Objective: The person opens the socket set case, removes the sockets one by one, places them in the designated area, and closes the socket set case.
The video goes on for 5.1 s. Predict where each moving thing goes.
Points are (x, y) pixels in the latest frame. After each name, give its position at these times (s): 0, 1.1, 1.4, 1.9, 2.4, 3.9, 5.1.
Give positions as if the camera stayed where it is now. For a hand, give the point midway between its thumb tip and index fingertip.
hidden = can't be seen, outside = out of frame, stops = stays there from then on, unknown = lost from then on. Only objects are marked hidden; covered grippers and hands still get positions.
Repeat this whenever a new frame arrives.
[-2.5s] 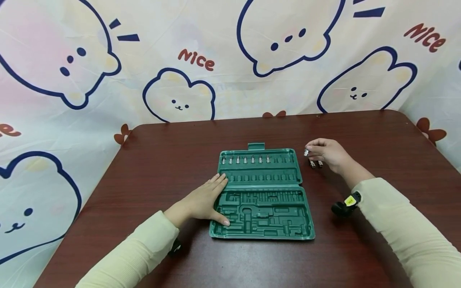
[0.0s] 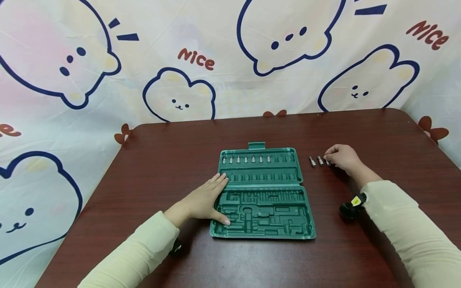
small silver bit socket: (269, 159) (269, 159) (269, 159) (269, 159) (269, 159) (269, 159) (277, 154)
right hand: (320, 156) (315, 150) (300, 150) (276, 152) (265, 152) (263, 153) (272, 147)

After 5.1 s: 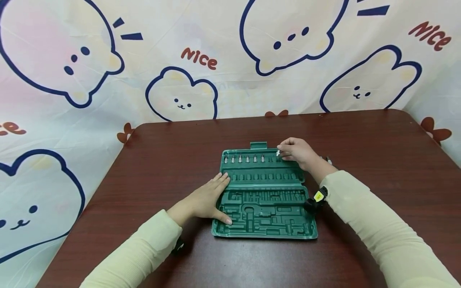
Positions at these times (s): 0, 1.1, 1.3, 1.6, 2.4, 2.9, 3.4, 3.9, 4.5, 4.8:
small silver bit socket: (278, 154) (322, 155) (330, 158) (336, 162) stops
right hand: (274, 146) (318, 148) (325, 151) (331, 154) (330, 156) (330, 157) (331, 155) (328, 147) (290, 149) (276, 152)

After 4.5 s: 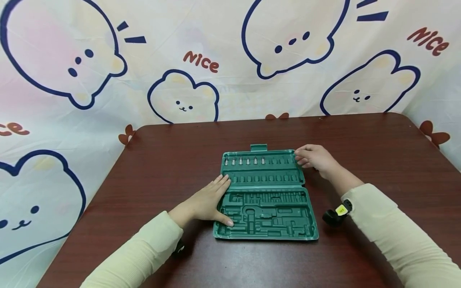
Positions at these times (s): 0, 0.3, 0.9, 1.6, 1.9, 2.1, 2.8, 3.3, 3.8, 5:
small silver bit socket: (263, 162) (263, 162) (263, 162) (262, 161) (263, 161) (263, 160) (263, 161) (263, 160) (263, 160) (301, 158)
right hand: (291, 151) (277, 154) (259, 155) (258, 156) (258, 155) (258, 153) (257, 153) (256, 154) (257, 152) (295, 150)

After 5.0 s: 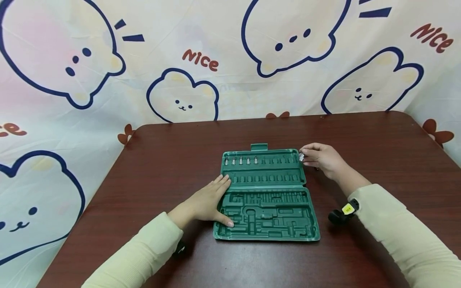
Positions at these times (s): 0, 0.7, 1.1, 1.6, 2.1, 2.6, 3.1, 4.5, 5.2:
small silver bit socket: (302, 158) (333, 160) (344, 163) stops
right hand: (296, 150) (328, 153) (338, 156) (339, 157) (338, 157) (337, 159) (340, 155) (265, 152) (251, 154)

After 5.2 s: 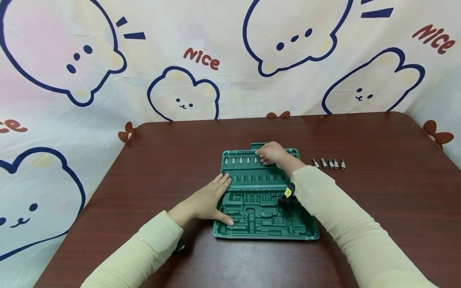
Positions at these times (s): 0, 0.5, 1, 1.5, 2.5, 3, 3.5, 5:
small silver bit socket: (256, 160) (256, 160) (256, 160) (255, 159) (265, 154) (288, 156) (309, 158) (351, 168)
right hand: (251, 153) (249, 154) (249, 154) (249, 153) (261, 147) (282, 150) (304, 151) (345, 161)

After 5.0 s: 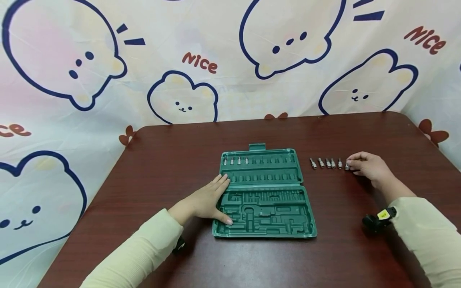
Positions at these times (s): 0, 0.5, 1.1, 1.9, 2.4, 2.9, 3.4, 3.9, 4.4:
right hand: (341, 161) (341, 158) (339, 160) (343, 153) (320, 151) (290, 152) (264, 154) (248, 156) (240, 154)

